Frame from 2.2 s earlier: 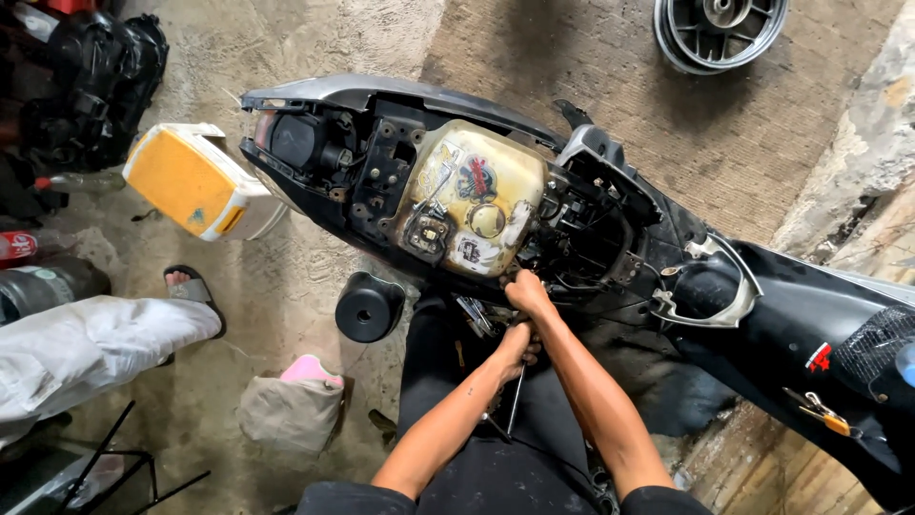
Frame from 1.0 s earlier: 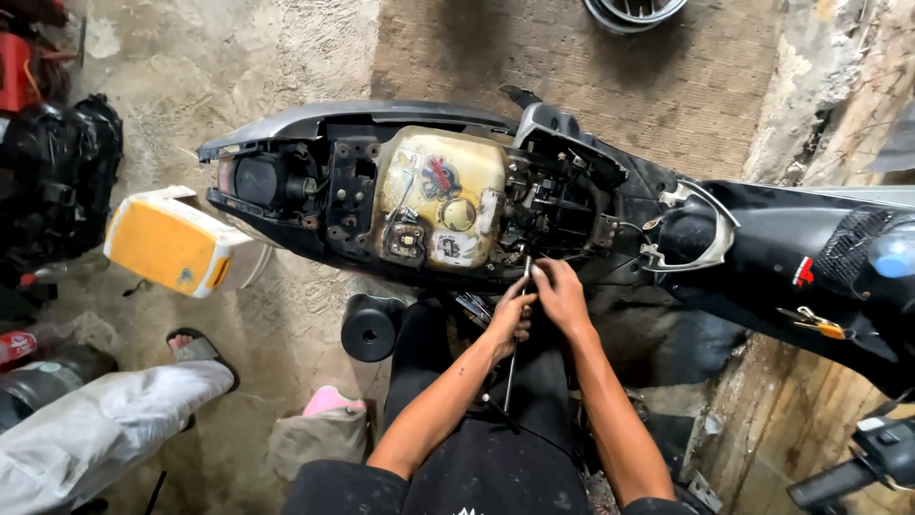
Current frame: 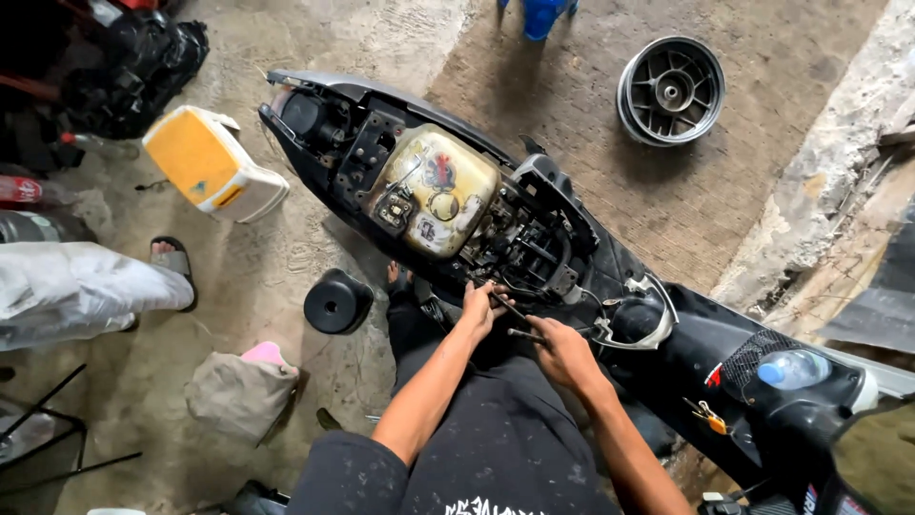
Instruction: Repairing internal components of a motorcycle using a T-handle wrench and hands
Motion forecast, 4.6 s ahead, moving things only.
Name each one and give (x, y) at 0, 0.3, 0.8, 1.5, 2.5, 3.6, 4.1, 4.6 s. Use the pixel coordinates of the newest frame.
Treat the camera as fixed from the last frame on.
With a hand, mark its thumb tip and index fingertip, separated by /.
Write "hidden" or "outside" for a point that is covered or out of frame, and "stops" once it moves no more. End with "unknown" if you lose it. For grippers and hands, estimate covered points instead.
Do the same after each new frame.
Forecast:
metal T-handle wrench: (515, 312) (513, 314) (507, 315) (506, 303) (504, 288) stops
left hand: (489, 284)/(476, 279) (484, 282)/(473, 277) (479, 279)/(475, 273) (505, 282)/(501, 285) (503, 294)/(503, 289) stops
right hand: (538, 344)/(526, 320) (528, 343)/(518, 318) (526, 351)/(512, 318) (532, 322)/(536, 281) (501, 293)/(524, 304) (509, 276)/(524, 293) (503, 280)/(518, 302) (509, 281)/(524, 296)

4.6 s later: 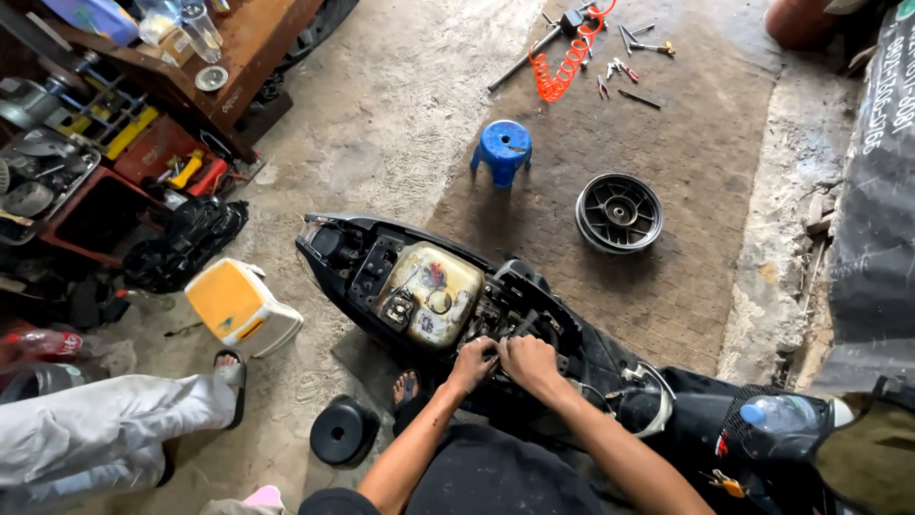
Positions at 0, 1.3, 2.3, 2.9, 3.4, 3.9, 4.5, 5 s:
metal T-handle wrench: (497, 353) (500, 349) (497, 348) (490, 343) (482, 347) (482, 350) (501, 351) (525, 324)
left hand: (500, 356)/(502, 352) (504, 363)/(506, 357) (497, 359)/(497, 350) (499, 352)/(497, 346) (498, 350)/(491, 347) (492, 352)/(495, 352) (502, 365)/(499, 356) (527, 315)/(524, 304)
right hand: (500, 342)/(516, 357) (495, 342)/(503, 331) (509, 358)/(496, 338) (494, 350)/(482, 331) (502, 345)/(492, 329) (484, 356)/(500, 352) (517, 366)/(521, 358) (541, 342)/(546, 334)

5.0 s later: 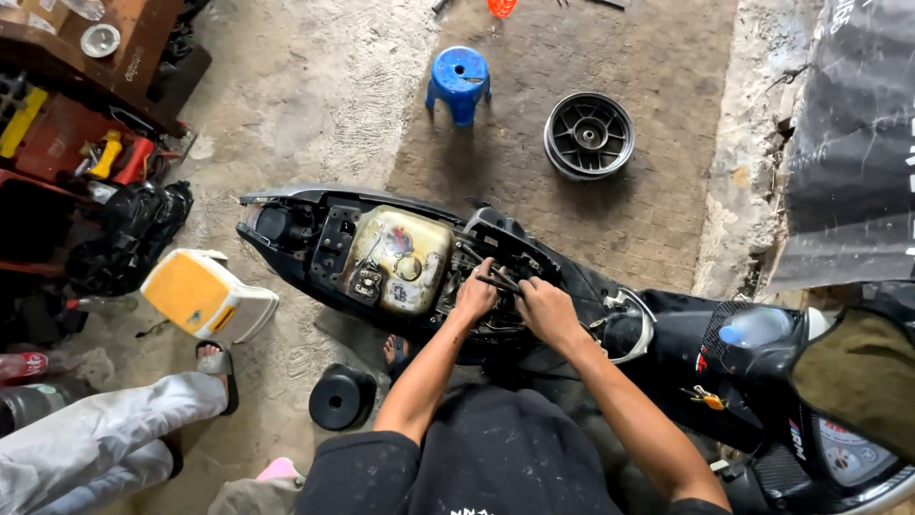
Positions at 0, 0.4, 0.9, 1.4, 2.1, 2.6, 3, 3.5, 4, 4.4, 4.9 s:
metal T-handle wrench: (499, 282) (494, 275) (492, 270) (507, 236) (497, 249) (499, 236) (500, 236) (498, 234) (490, 233) stops
left hand: (500, 271)/(496, 259) (493, 265)/(490, 253) (488, 262)/(486, 249) (504, 254)/(504, 248) (510, 248)/(510, 245) (506, 249)/(506, 243) (504, 244)/(505, 239) (500, 246)/(500, 239) (495, 237)/(498, 229) stops
right hand: (517, 300)/(521, 290) (510, 291)/(512, 280) (508, 282)/(511, 274) (504, 241)/(518, 245) (520, 251)/(504, 228) (510, 241)/(498, 229) (508, 225)/(527, 245) (505, 223)/(523, 241) (492, 227)/(512, 245) (508, 233)/(495, 201) (503, 232)/(495, 212)

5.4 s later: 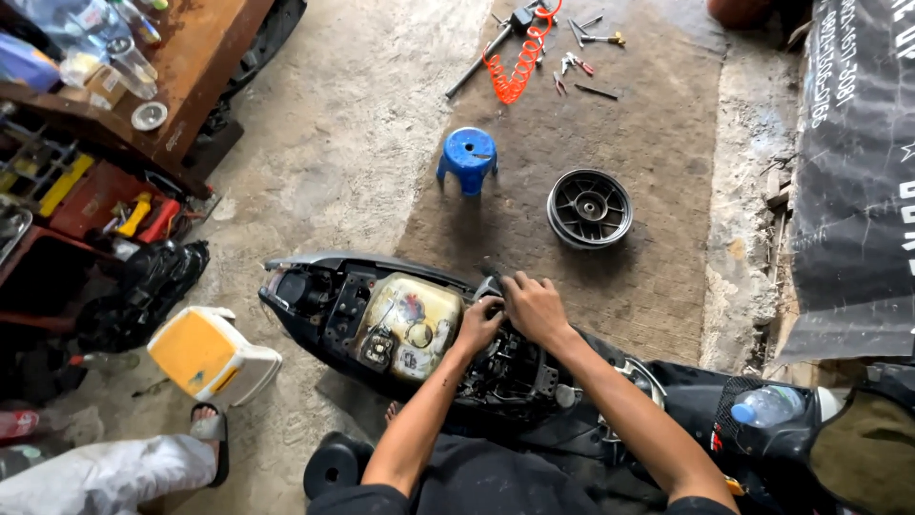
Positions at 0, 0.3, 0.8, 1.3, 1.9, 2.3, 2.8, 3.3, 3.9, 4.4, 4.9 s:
metal T-handle wrench: (500, 295) (504, 296) (503, 297) (500, 299) (495, 289) (497, 290) (505, 291) (539, 332) (528, 325) (492, 332) (504, 353)
left hand: (504, 310)/(508, 302) (505, 311)/(508, 302) (505, 307)/(507, 299) (504, 309)/(505, 303) (502, 308)/(506, 301) (500, 302)/(502, 298) (508, 303)/(510, 294) (530, 345)/(531, 337) (409, 327)/(407, 318) (400, 329)/(393, 324) (450, 330)/(455, 326)
right hand: (507, 298)/(504, 283) (515, 304)/(518, 299) (508, 307)/(511, 298) (515, 297)/(499, 278) (502, 299)/(492, 268) (511, 306)/(497, 292) (513, 313)/(496, 290) (523, 333)/(524, 330) (548, 343)/(540, 333) (524, 360)/(516, 351) (533, 397)/(526, 380)

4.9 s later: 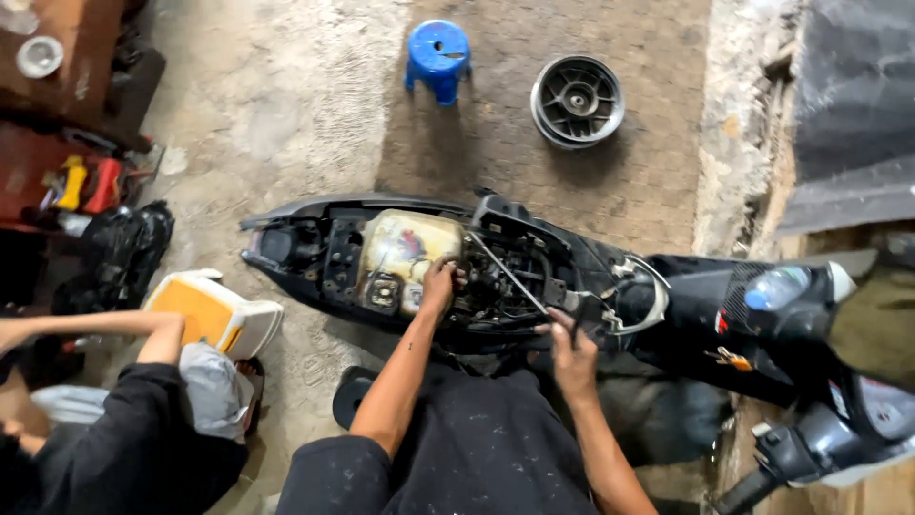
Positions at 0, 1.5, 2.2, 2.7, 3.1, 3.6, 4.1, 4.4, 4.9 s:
metal T-handle wrench: (520, 286) (539, 319) (583, 314) (609, 342) (588, 348) (569, 402) (517, 372) (465, 348) (483, 370)
silver U-shaped grab rail: (659, 296) (646, 278) (670, 263) (640, 253) (589, 287) (570, 320) (516, 334) (458, 350) (307, 376)
left hand: (453, 264)/(458, 258) (538, 290)/(542, 301) (590, 275)/(594, 277) (591, 241)/(620, 261) (575, 260)/(580, 277) (585, 270)/(548, 290) (504, 280)/(518, 299) (445, 295)/(463, 304) (334, 327)/(350, 301)
right hand: (556, 326)/(547, 310) (636, 300)/(638, 304) (659, 269)/(655, 258) (614, 276)/(611, 261) (588, 270)/(573, 273) (529, 281)/(524, 295) (533, 311)/(532, 314) (500, 389)/(491, 362) (498, 390)/(528, 387)

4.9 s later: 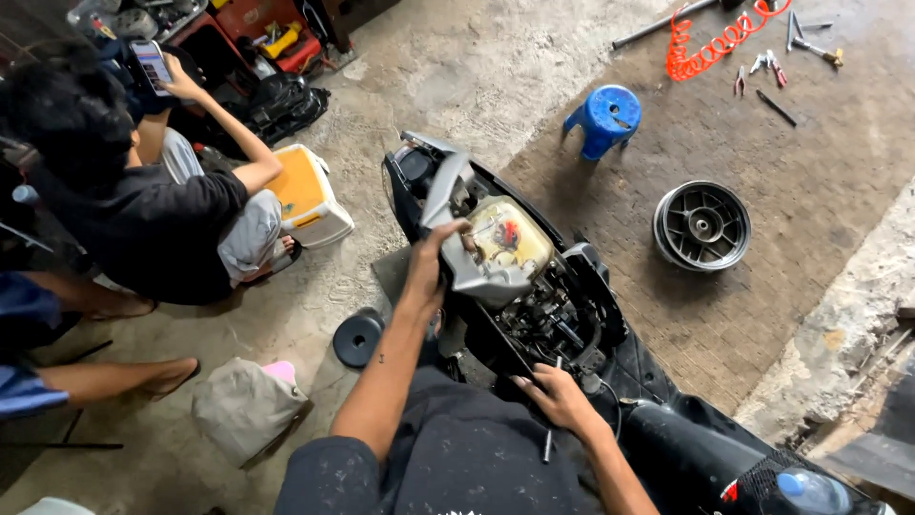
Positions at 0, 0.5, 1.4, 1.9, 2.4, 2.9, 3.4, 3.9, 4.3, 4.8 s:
metal T-handle wrench: (515, 358) (548, 345) (549, 285) (528, 259) (495, 243) (495, 244) (494, 237) stops
silver U-shaped grab rail: (442, 229) (386, 182) (409, 133) (403, 127) (402, 143) stops
left hand: (456, 225)/(468, 221) (381, 143)/(409, 175) (436, 106)/(423, 143) (436, 111)/(419, 146) (426, 142)/(403, 142) (421, 145)/(401, 135) stops
right hand: (517, 382)/(542, 398) (547, 380)/(564, 400) (524, 315)/(518, 324) (509, 287)/(505, 300) (480, 266)/(480, 284) (477, 268)/(483, 285) (477, 261)/(484, 278) (478, 261)/(484, 276) (478, 264)/(485, 277) (480, 268)/(484, 277)

